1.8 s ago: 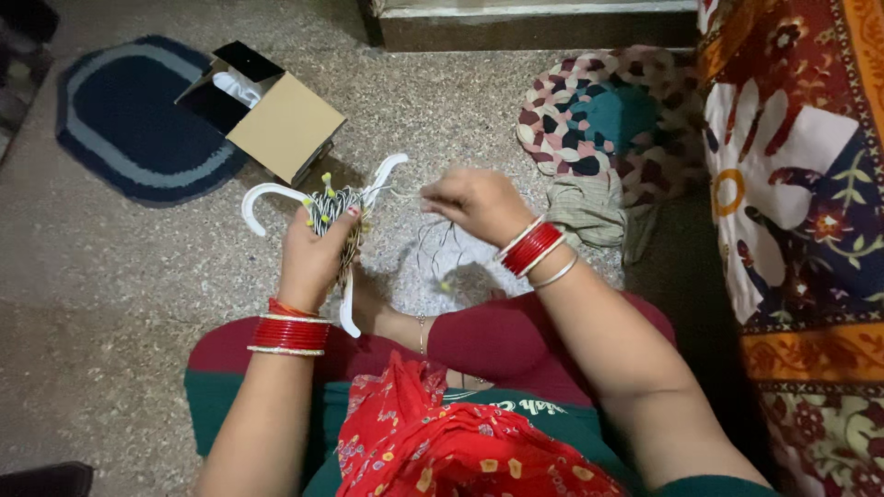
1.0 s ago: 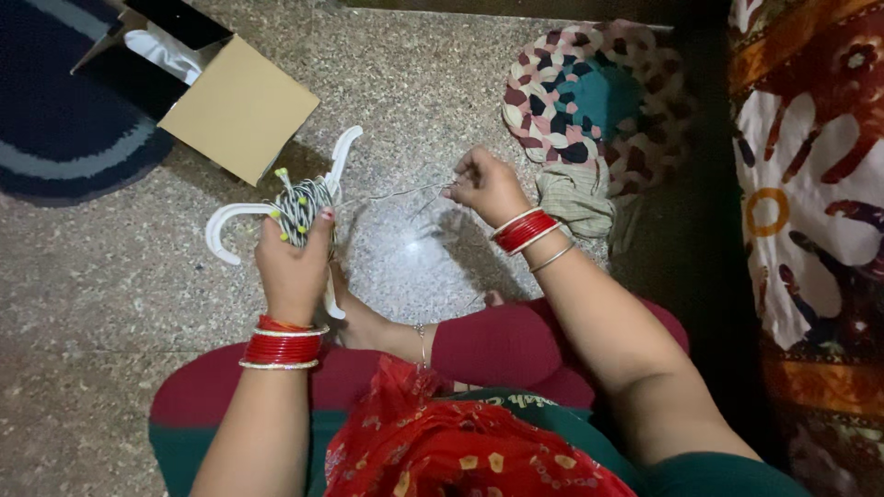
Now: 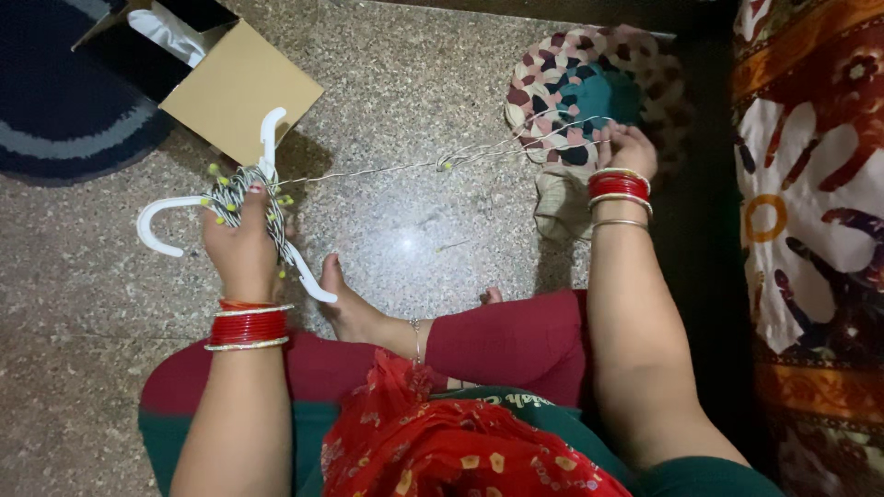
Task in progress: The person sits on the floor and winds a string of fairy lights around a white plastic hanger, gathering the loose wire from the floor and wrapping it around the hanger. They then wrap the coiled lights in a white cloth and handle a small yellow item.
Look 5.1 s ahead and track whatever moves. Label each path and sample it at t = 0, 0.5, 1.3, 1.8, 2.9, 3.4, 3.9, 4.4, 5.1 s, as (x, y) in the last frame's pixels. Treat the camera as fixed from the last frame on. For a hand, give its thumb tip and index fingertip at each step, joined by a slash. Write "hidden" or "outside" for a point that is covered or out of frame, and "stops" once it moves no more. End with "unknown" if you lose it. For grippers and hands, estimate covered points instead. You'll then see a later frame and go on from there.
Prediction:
white plastic hanger: (246, 200) (255, 202) (282, 197) (282, 197) (231, 215) (236, 212) (249, 207) (256, 206) (261, 201)
string of fairy lights: (246, 197) (255, 201) (281, 195) (281, 196) (230, 212) (236, 210) (249, 205) (257, 204) (262, 200)
left hand: (257, 187)/(250, 190) (263, 188)/(258, 190) (296, 189)/(286, 191) (296, 191)/(286, 192) (209, 186)/(228, 191) (216, 184)/(234, 189) (231, 182)/(246, 188) (244, 183)/(257, 187) (258, 185)/(259, 186)
right hand: (616, 134)/(631, 124) (593, 141)/(598, 124) (441, 199)/(429, 185) (438, 191)/(434, 187) (475, 155)/(473, 155) (452, 186)/(453, 172) (450, 180)/(450, 179) (452, 174)/(449, 167) (513, 131)/(511, 125)

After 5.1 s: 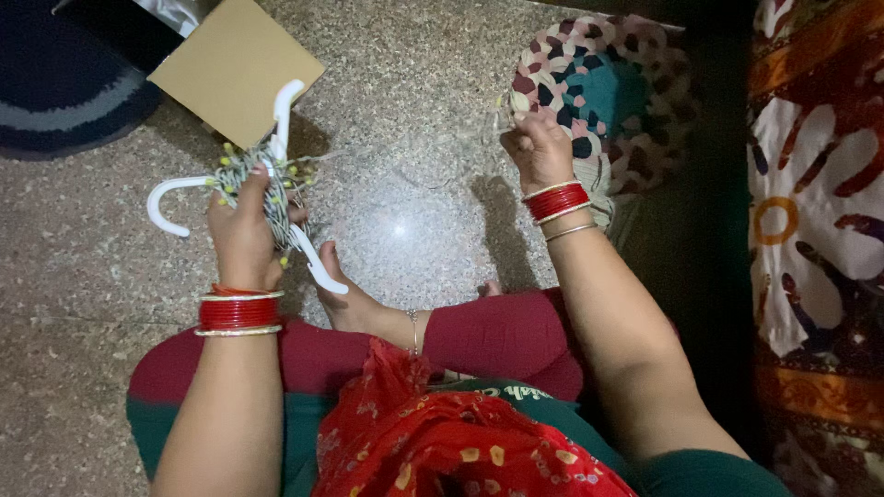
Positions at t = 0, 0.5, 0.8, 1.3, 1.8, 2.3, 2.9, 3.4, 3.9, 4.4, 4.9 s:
white plastic hanger: (262, 186) (282, 185) (333, 204) (348, 224) (256, 177) (271, 154) (338, 182) (346, 190) (317, 174) (260, 175) (211, 177)
string of fairy lights: (262, 185) (280, 183) (332, 201) (346, 221) (266, 181) (273, 158) (337, 182) (346, 190) (315, 173) (256, 171) (207, 171)
left hand: (260, 169)/(260, 170) (291, 176)/(279, 171) (337, 198)/(333, 194) (359, 228)/(360, 216) (190, 169)/(239, 161) (326, 187)/(279, 155) (369, 217)/(340, 198) (369, 225)/(338, 208) (346, 203)/(311, 195) (290, 187)/(253, 164) (241, 172)/(202, 158)
right hand: (522, 122)/(521, 116) (492, 159)/(495, 156) (401, 224)/(401, 175) (487, 165)/(484, 155) (391, 265)/(388, 256) (403, 232)/(404, 231) (405, 234)/(404, 207) (392, 234)/(394, 222) (487, 126)/(481, 146) (578, 87)/(562, 102) (540, 135)/(562, 137)

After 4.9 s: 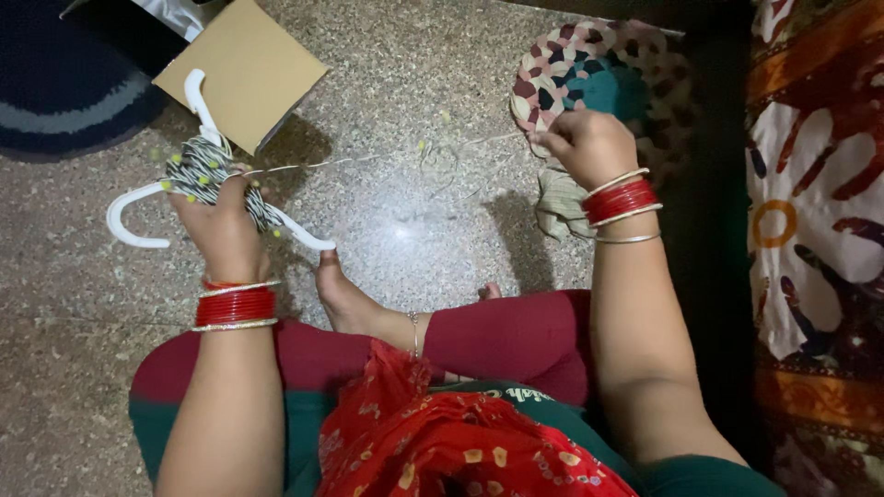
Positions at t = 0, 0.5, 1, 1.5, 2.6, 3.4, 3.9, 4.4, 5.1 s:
white plastic hanger: (210, 178) (187, 177) (224, 174) (239, 172) (271, 178) (246, 184) (325, 188) (352, 217) (216, 144)
string of fairy lights: (206, 173) (181, 176) (221, 171) (237, 168) (266, 175) (243, 181) (323, 185) (352, 216) (216, 144)
left hand: (240, 173)/(201, 160) (216, 176)/(173, 164) (259, 184)/(210, 165) (269, 176)/(231, 158) (296, 181)/(269, 167) (259, 170)/(255, 168) (345, 202)/(327, 181) (368, 238)/(359, 215) (239, 144)/(191, 133)
right hand: (535, 136)/(557, 138) (606, 115)/(590, 132) (594, 123)/(607, 114) (379, 194)/(358, 162) (492, 130)/(486, 134) (690, 110)/(681, 108) (409, 220)/(416, 151) (478, 201)/(475, 191) (427, 288)/(425, 280)

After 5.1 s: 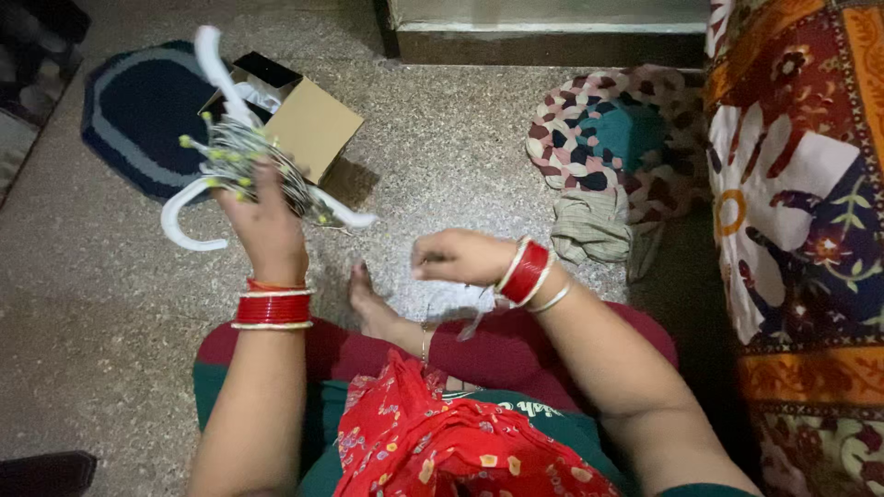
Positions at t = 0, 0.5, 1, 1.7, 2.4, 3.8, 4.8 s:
white plastic hanger: (253, 162) (412, 249) (287, 175) (307, 177) (222, 158) (305, 172) (343, 177)
string of fairy lights: (253, 162) (415, 246) (296, 177) (314, 177) (233, 158) (305, 177) (341, 179)
left hand: (263, 158)/(240, 157) (417, 281)/(426, 240) (246, 170)/(272, 174) (259, 165)/(298, 181) (166, 156)/(195, 133) (336, 213)/(319, 199) (373, 212)/(350, 197)
right hand: (416, 278)/(419, 275) (480, 193)/(487, 187) (415, 268)/(406, 268) (372, 248)/(385, 191) (454, 163)/(428, 210) (567, 172)/(568, 173) (439, 238)/(439, 234)

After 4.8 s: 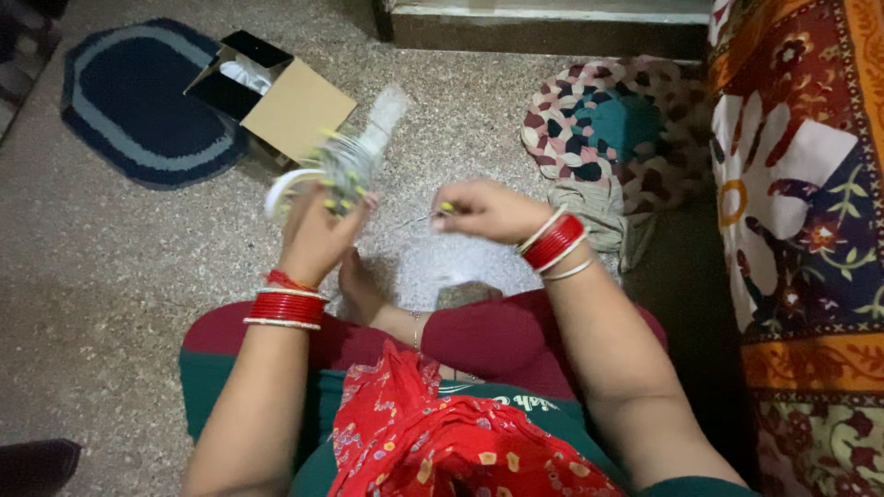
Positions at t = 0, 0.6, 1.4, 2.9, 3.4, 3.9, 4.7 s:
white plastic hanger: (341, 166) (324, 168) (359, 193) (370, 209) (355, 196) (346, 196) (337, 202)
string of fairy lights: (340, 167) (327, 171) (357, 191) (368, 211) (356, 197) (347, 200) (334, 202)
left hand: (372, 202)/(348, 187) (301, 152)/(326, 145) (374, 210)/(358, 197) (354, 204)/(369, 196) (326, 188)/(346, 179) (317, 185)/(345, 181) (324, 193)/(335, 198)
right hand: (437, 229)/(438, 225) (404, 224)/(399, 232) (400, 233)/(407, 227) (396, 227)/(403, 219) (409, 218)/(414, 206) (420, 209)/(425, 186) (409, 243)/(407, 231)

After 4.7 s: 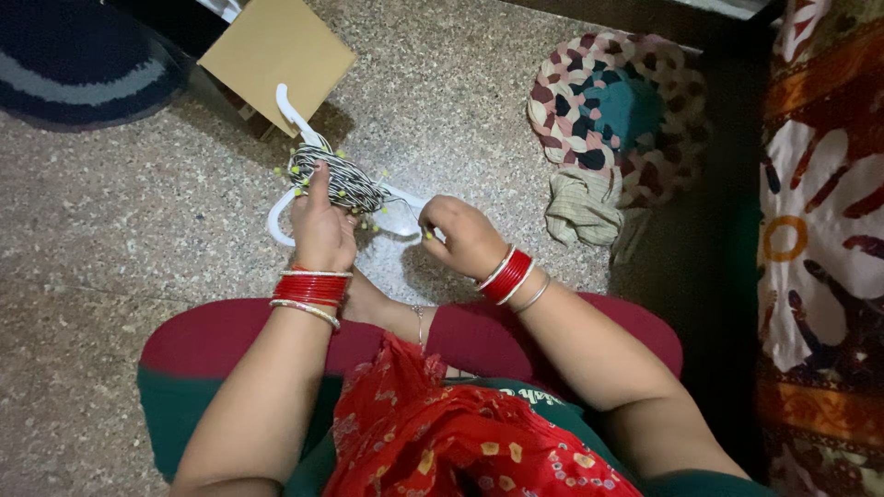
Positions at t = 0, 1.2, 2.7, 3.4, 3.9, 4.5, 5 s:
white plastic hanger: (336, 179) (337, 180) (337, 173) (341, 179) (354, 187) (332, 175) (335, 181)
string of fairy lights: (336, 181) (337, 181) (337, 174) (341, 179) (354, 187) (332, 175) (335, 181)
left hand: (321, 167)/(333, 173) (318, 166)/(332, 164) (344, 170)/(339, 162) (353, 177)/(342, 174) (343, 171)/(353, 169) (348, 176)/(342, 184) (349, 178)/(339, 173)
right hand: (426, 238)/(426, 224) (430, 234)/(412, 212) (417, 224)/(414, 208) (424, 225)/(416, 213) (433, 218)/(427, 215) (402, 226)/(406, 224) (421, 220)/(425, 219)

